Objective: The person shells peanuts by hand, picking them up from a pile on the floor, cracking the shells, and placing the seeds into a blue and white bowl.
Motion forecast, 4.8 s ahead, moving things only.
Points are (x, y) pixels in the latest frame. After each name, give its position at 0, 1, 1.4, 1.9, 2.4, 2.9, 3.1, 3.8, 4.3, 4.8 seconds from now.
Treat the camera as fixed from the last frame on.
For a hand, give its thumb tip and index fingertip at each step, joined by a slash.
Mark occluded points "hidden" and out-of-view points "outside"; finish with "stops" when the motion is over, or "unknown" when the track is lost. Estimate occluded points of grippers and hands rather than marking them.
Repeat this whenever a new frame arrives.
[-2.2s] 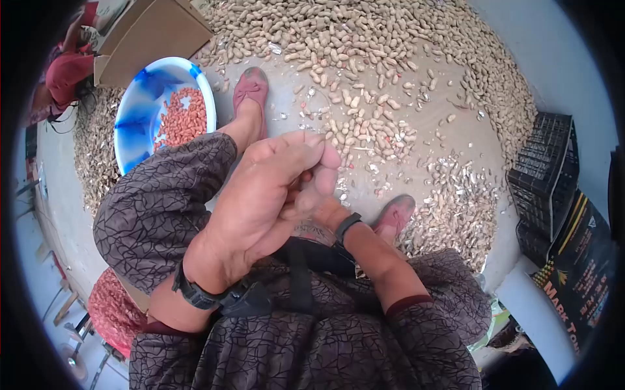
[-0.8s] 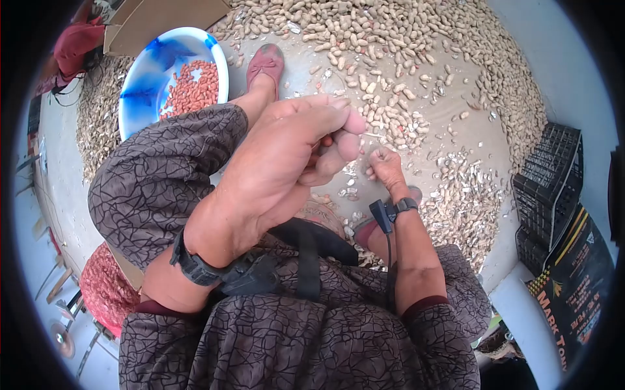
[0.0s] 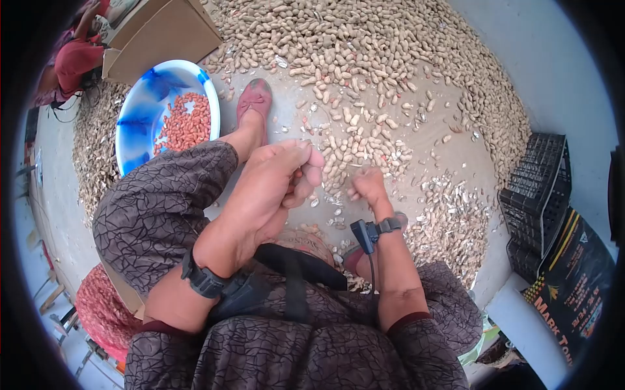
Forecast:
peanut pod: hidden hidden hidden hidden (393, 171) (404, 187) (448, 283) (478, 305) (495, 262) (516, 220)
left hand: (307, 144)/(318, 162) (311, 135)/(322, 146) (307, 134)/(324, 144) (320, 155)/(340, 171) (48, 90)/(60, 87) (44, 116)/(84, 81) unknown
right hand: (353, 176)/(350, 179) (319, 171)/(332, 162) (346, 163)/(343, 161) (369, 171)/(370, 166) (394, 167)/(389, 166) (402, 192)/(402, 184) (433, 298)/(444, 258) (458, 335)/(472, 260) (487, 267)/(476, 231) (514, 231)/(491, 185)

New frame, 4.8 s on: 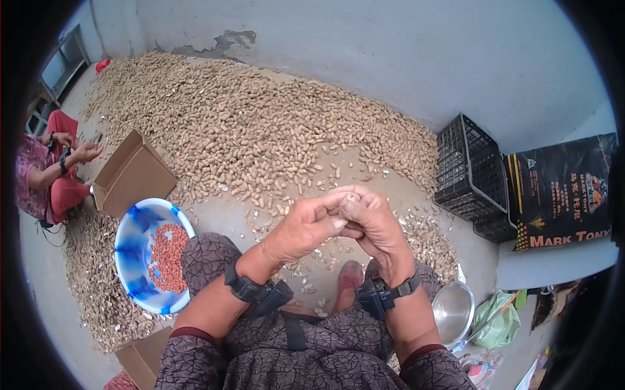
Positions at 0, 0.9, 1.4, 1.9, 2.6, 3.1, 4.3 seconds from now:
peanut pod: (350, 199) (331, 184) (324, 181) (312, 173) (311, 184) (323, 195) (333, 207)
left hand: (351, 218)/(362, 193) (330, 188)/(343, 187) (324, 183)/(339, 174) (308, 176)/(323, 170) (303, 172)/(314, 186) (317, 187)/(327, 199) (322, 204)/(327, 215)
right hand: (344, 204)/(331, 194) (323, 205)/(321, 190) (330, 177)/(327, 187) (318, 174)/(319, 185) (313, 193)/(317, 195) (327, 197)/(329, 197) (338, 208)/(347, 213)

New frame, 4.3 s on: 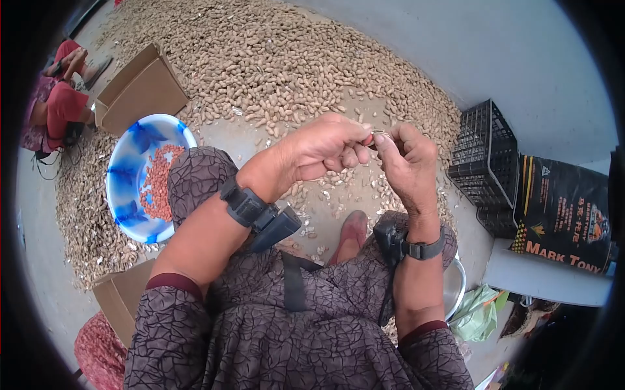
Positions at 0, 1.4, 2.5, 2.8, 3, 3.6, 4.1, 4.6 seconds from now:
left hand: (366, 129)/(369, 142) (315, 102)/(329, 111) (297, 76)/(311, 87) (303, 76)/(316, 87) (304, 78)/(315, 89) (305, 81)/(315, 95) (312, 100)/(326, 97) (325, 91)/(335, 99)
right hand: (381, 138)/(388, 146) (309, 192)/(320, 194) (290, 185)/(292, 178) (308, 183)/(304, 184) (313, 182)/(309, 184) (294, 209)/(293, 204) (298, 203)/(297, 200) (330, 150)/(324, 144)

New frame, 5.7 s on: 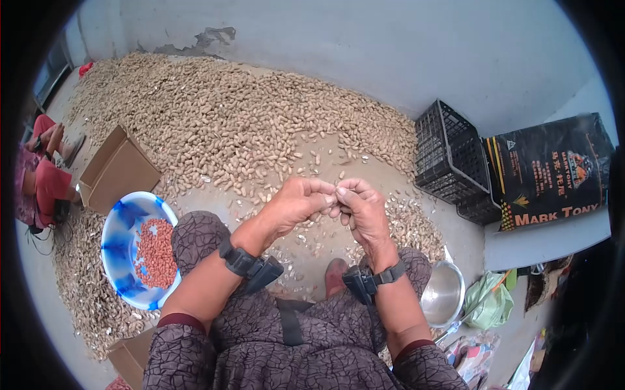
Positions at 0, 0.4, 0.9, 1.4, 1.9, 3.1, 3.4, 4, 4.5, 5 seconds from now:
left hand: (334, 199)/(339, 199) (323, 189)/(326, 189) (328, 197)/(331, 196) (325, 201)/(328, 203) (327, 199)/(329, 204) (343, 206)/(347, 201) (335, 196)/(336, 190) (329, 191)/(335, 193) (331, 192)/(336, 198) (333, 206)/(336, 210)
right hand: (340, 189)/(338, 188) (347, 183)/(341, 182) (338, 191)/(335, 188) (338, 196)/(333, 195) (341, 196)/(336, 195) (344, 190)/(332, 193) (342, 195)/(336, 198) (337, 195)/(335, 192) (345, 194)/(342, 191) (343, 203)/(341, 202)

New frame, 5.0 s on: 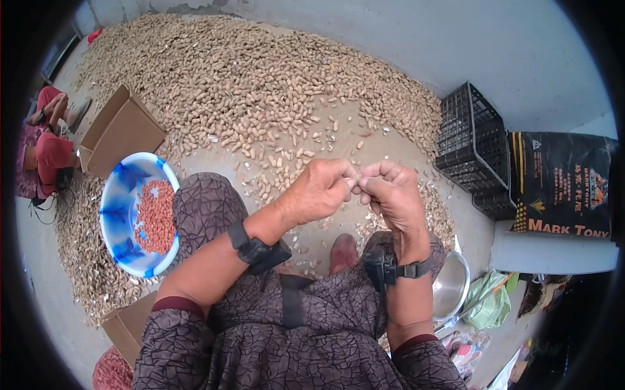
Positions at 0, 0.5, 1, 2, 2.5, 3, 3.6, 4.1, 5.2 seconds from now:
handful of peanut pods: (376, 207) (379, 207) (381, 208) hidden hidden hidden (388, 211) (375, 211) hidden
left hand: (352, 182)/(354, 186) (353, 179)/(354, 185) (354, 184)/(353, 189) (347, 161)/(354, 175) (351, 177)/(356, 177) (341, 185)/(353, 182) (371, 197)/(379, 190) (362, 181)/(364, 190) (351, 171)/(355, 167)
right hand: (364, 179)/(361, 177) (365, 179)/(362, 177) (366, 181)/(365, 182) (369, 176)/(364, 177) (369, 180)/(364, 179) (367, 183)/(363, 185) (381, 161)/(369, 173) (361, 160)/(350, 178) (362, 168)/(357, 166)

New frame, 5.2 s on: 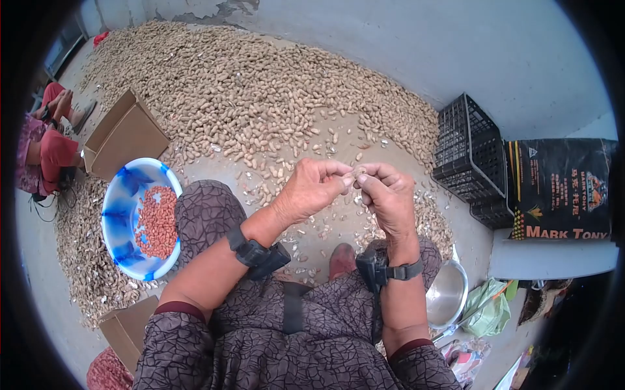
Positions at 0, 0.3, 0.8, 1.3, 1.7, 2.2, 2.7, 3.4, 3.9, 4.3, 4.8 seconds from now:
peanut pod: (356, 175) (356, 180) (357, 176) (352, 174) (350, 179) (344, 165) (353, 170) hidden hidden hidden hidden
peanut pod: hidden hidden hidden hidden hidden hidden hidden (360, 173) (354, 172) (350, 182) (342, 177)
left hand: (350, 179)/(353, 175) (350, 185)/(352, 183) (351, 179)/(357, 181) (348, 174)/(360, 178) (346, 173)/(357, 181) (335, 159)/(349, 162) (332, 159)/(351, 168) (355, 178)/(364, 168) (348, 175)/(351, 176) (345, 176)/(340, 181) (338, 169)/(341, 176)

